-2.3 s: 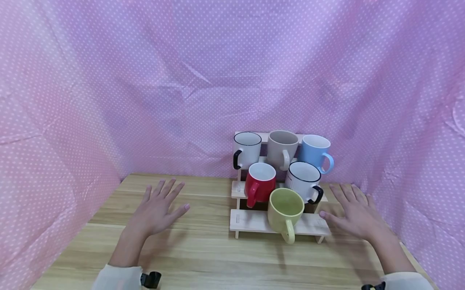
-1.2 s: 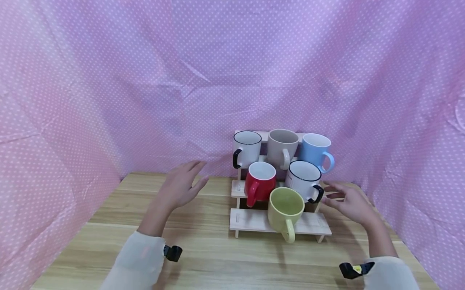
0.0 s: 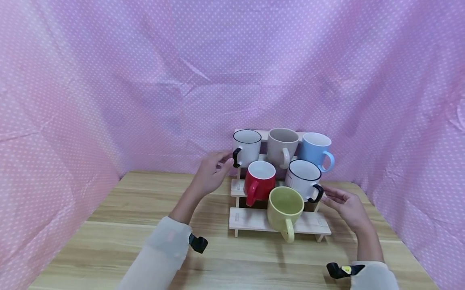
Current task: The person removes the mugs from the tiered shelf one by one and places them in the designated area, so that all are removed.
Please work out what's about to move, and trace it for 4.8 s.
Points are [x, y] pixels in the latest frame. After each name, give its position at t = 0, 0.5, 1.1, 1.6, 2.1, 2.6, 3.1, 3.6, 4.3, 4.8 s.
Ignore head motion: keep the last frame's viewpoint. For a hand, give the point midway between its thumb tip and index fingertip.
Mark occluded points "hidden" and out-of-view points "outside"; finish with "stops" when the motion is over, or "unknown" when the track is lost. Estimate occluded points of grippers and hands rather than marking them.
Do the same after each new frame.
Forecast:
white mug with black rim and handle: [246, 147] [246, 147] [247, 148] [247, 148] [246, 148] [234, 146] [206, 145] [187, 153] [173, 167] [169, 171]
left hand: [232, 157] [233, 155] [238, 153] [238, 153] [232, 152] [221, 152] [193, 152] [174, 160] [161, 174] [157, 178]

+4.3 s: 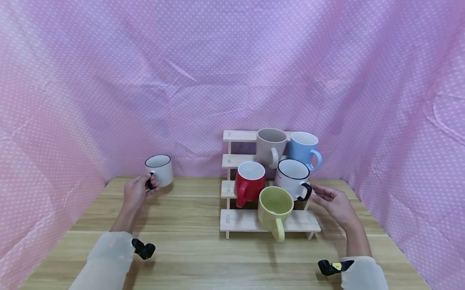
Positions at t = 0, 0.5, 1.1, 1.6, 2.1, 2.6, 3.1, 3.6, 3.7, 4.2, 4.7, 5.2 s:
left hand: [148, 178] [144, 182] [144, 182] [144, 181] [143, 183] [143, 165] [173, 151] [209, 149] [215, 150] [246, 155] [270, 162] [277, 166]

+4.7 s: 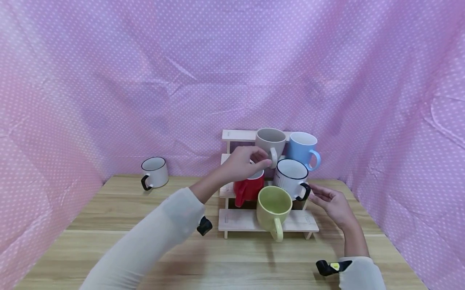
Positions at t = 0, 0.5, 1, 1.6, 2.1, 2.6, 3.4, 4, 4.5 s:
gray mug: [270, 146] [270, 146] [270, 146] [270, 144] [270, 144] [273, 140] [250, 123] [218, 120] [197, 130]
left hand: [269, 162] [276, 166] [277, 163] [277, 153] [276, 152] [275, 152] [250, 133] [218, 131] [196, 140]

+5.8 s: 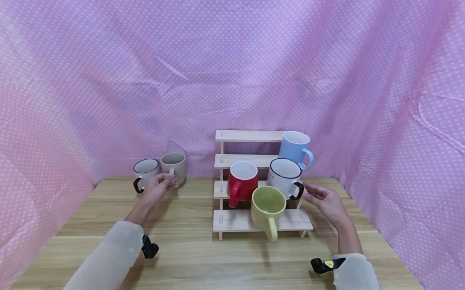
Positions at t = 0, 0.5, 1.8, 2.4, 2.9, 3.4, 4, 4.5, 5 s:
left hand: [170, 178] [166, 182] [160, 173] [183, 154] [218, 147] [252, 148] [286, 151] [305, 159] [311, 162]

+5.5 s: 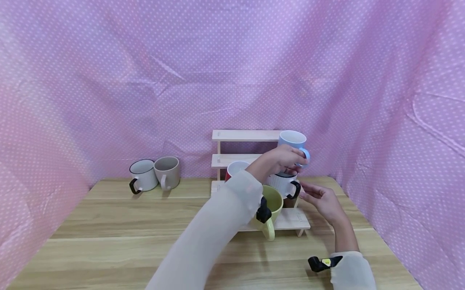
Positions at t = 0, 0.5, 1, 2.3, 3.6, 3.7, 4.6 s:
light blue mug: [293, 143] [293, 143] [291, 140] [293, 141] [269, 126] [262, 125] [200, 130]
left hand: [309, 162] [310, 161] [312, 157] [308, 152] [273, 140] [266, 140] [201, 143]

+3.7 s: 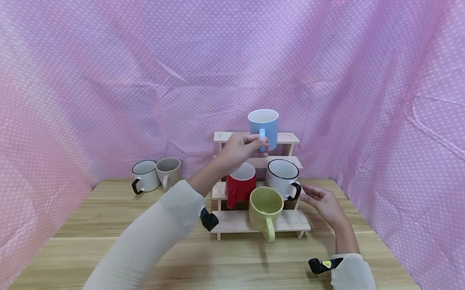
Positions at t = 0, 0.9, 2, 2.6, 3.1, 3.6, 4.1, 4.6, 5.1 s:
light blue mug: [263, 128] [202, 132] [191, 159] [193, 175] [190, 176] stops
left hand: [267, 142] [203, 144] [188, 171] [189, 186] [187, 190] [187, 189] [181, 183] [200, 183] [225, 191]

